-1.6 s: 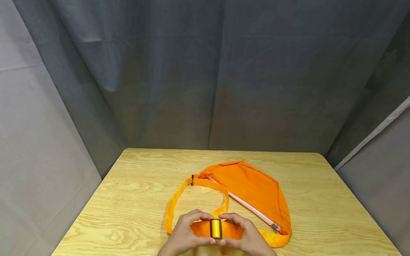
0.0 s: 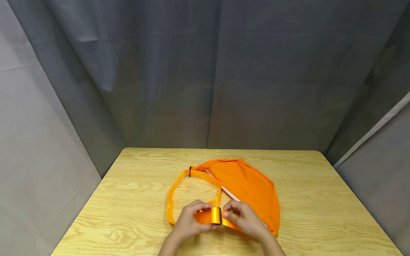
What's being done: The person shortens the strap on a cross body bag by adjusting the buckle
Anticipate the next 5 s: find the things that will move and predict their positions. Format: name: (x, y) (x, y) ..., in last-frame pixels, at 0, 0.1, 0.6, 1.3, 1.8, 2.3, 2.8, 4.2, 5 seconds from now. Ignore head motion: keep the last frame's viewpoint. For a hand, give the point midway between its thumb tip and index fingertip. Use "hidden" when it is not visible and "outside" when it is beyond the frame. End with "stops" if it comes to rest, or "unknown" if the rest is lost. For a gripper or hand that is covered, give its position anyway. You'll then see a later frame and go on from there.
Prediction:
left hand: (220, 214) (221, 214) (219, 213) (219, 214) (216, 215) (209, 214) (200, 213) (196, 210) (195, 210)
right hand: (229, 212) (228, 211) (233, 213) (225, 211) (221, 217) stops

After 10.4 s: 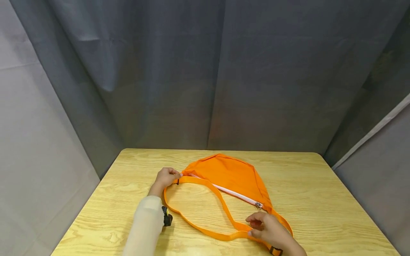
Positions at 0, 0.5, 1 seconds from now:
right hand: (252, 225) (259, 227) (278, 217)

